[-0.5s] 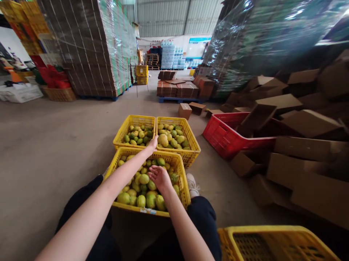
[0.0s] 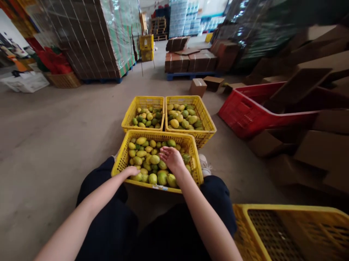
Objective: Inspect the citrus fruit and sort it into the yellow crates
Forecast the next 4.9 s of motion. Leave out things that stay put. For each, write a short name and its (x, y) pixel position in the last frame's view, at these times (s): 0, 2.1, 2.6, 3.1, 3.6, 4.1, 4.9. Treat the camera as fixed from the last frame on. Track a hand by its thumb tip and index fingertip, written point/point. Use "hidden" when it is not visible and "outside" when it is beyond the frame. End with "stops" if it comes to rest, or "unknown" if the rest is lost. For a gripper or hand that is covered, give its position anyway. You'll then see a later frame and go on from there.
light green citrus fruit: hidden (184, 152) (192, 152) (190, 151) (166, 146) (159, 148) (154, 151)
long ridged yellow citrus fruit: hidden (177, 172) (177, 172) (160, 158) (137, 139) (130, 138) (139, 147)
right hand: (165, 149)/(165, 147) (186, 145)/(185, 143) (195, 146)/(194, 144) (198, 146)/(193, 143) (163, 147)/(168, 142) (161, 140)/(157, 146) (154, 149)/(153, 144)

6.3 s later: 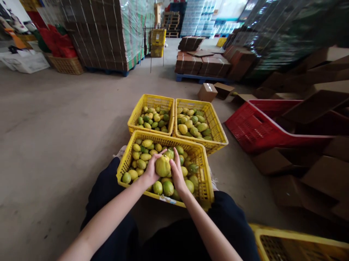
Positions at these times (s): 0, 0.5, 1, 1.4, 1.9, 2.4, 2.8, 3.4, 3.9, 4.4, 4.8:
light green citrus fruit: (169, 155) (160, 154) (154, 158) (160, 166) (160, 165) (158, 163) (155, 159) (154, 154) (152, 156) (153, 154) (156, 150)
long ridged yellow citrus fruit: (162, 166) (166, 164) (176, 166) (173, 169) (172, 169) (170, 168) (172, 161) (178, 160) (179, 163) (178, 163) (175, 158)
left hand: (161, 154)/(167, 150) (159, 147)/(164, 150) (150, 145)/(155, 150) (155, 154)/(164, 161) (155, 155)/(166, 162) (156, 154)/(163, 158) (154, 150)/(157, 151) (152, 147)/(159, 146) (148, 148)/(152, 143) (148, 149)/(153, 142) (151, 147)/(157, 145)
right hand: (168, 160)/(169, 148) (158, 168)/(164, 155) (181, 152)/(175, 157) (178, 158)/(169, 161) (177, 159)/(168, 161) (171, 158)/(167, 160) (175, 153)/(172, 154) (181, 152)/(174, 153) (185, 155)/(178, 150) (185, 155)/(178, 150) (182, 155)/(178, 153)

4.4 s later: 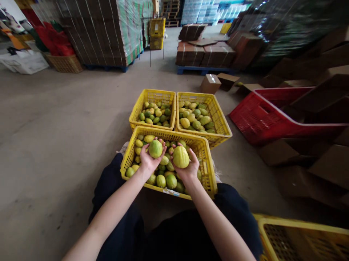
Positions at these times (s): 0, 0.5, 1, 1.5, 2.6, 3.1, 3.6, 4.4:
light green citrus fruit: (155, 149) (158, 145) (160, 145) (163, 142) (162, 119) hidden hidden hidden
long ridged yellow citrus fruit: (181, 157) (178, 153) (180, 149) (179, 149) (203, 152) (168, 164) (206, 121) hidden
left hand: (150, 144)/(155, 138) (153, 143)/(159, 140) (164, 145)/(156, 137) (168, 148)/(159, 136) (157, 135)/(158, 136) (161, 167)/(160, 161) (154, 161)/(152, 157) (161, 172)/(158, 165)
right hand: (188, 149)/(180, 144) (184, 149)/(181, 147) (178, 148)/(190, 144) (179, 150)/(182, 143) (211, 146)/(201, 141) (168, 156)/(167, 158) (211, 131)/(206, 130) (201, 147)/(197, 142)

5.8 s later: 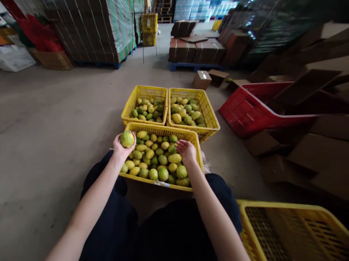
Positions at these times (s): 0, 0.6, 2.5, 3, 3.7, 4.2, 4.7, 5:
green and yellow citrus fruit: (127, 139) (120, 130) (150, 149) (152, 143) (150, 148) (148, 149) (152, 156) (148, 155)
smooth yellow citrus fruit: hidden hidden hidden (164, 151) (165, 146) (168, 148) (157, 143) (152, 140)
left hand: (123, 132)/(126, 128) (112, 128)/(118, 125) (146, 137)/(151, 137) (146, 139)/(151, 136) (144, 138)/(149, 136) (146, 138)/(147, 137) (151, 143)/(153, 142) (145, 139)/(151, 140)
right hand: (181, 141)/(175, 140) (166, 148)/(161, 144) unknown

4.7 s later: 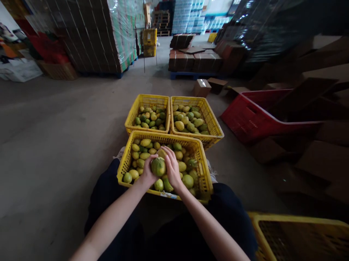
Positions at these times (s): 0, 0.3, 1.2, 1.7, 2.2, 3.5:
green and yellow citrus fruit: (158, 167) (154, 166) (162, 159) (168, 158) (167, 160) (172, 156)
smooth yellow citrus fruit: (162, 154) (157, 150) (147, 155) (149, 159) (150, 160) (146, 152)
left hand: (156, 154)/(158, 153) (151, 149)/(156, 150) (143, 144)/(148, 146) (146, 147)/(147, 151) (148, 150)/(151, 153) (140, 143)/(146, 144)
right hand: (166, 156)/(162, 148) (148, 177)/(151, 156) (156, 167)/(161, 149) (159, 166)/(166, 149) (159, 166)/(165, 153) (174, 147)/(171, 150)

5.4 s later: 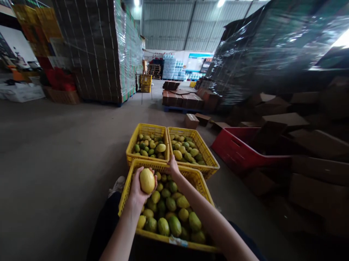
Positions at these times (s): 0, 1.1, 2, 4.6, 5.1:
smooth yellow citrus fruit: (147, 181) (184, 155) hidden hidden hidden
oval yellow citrus fruit: (183, 202) (183, 202) (183, 202) (192, 184) (186, 184)
left hand: (144, 168)/(148, 168) (185, 142)/(186, 147) (141, 193)/(140, 186) (149, 183)/(146, 181) unknown
right hand: (170, 154)/(168, 161) (166, 224)/(165, 220) (168, 217)/(167, 215) (199, 174)/(193, 178) (194, 175)/(189, 179)

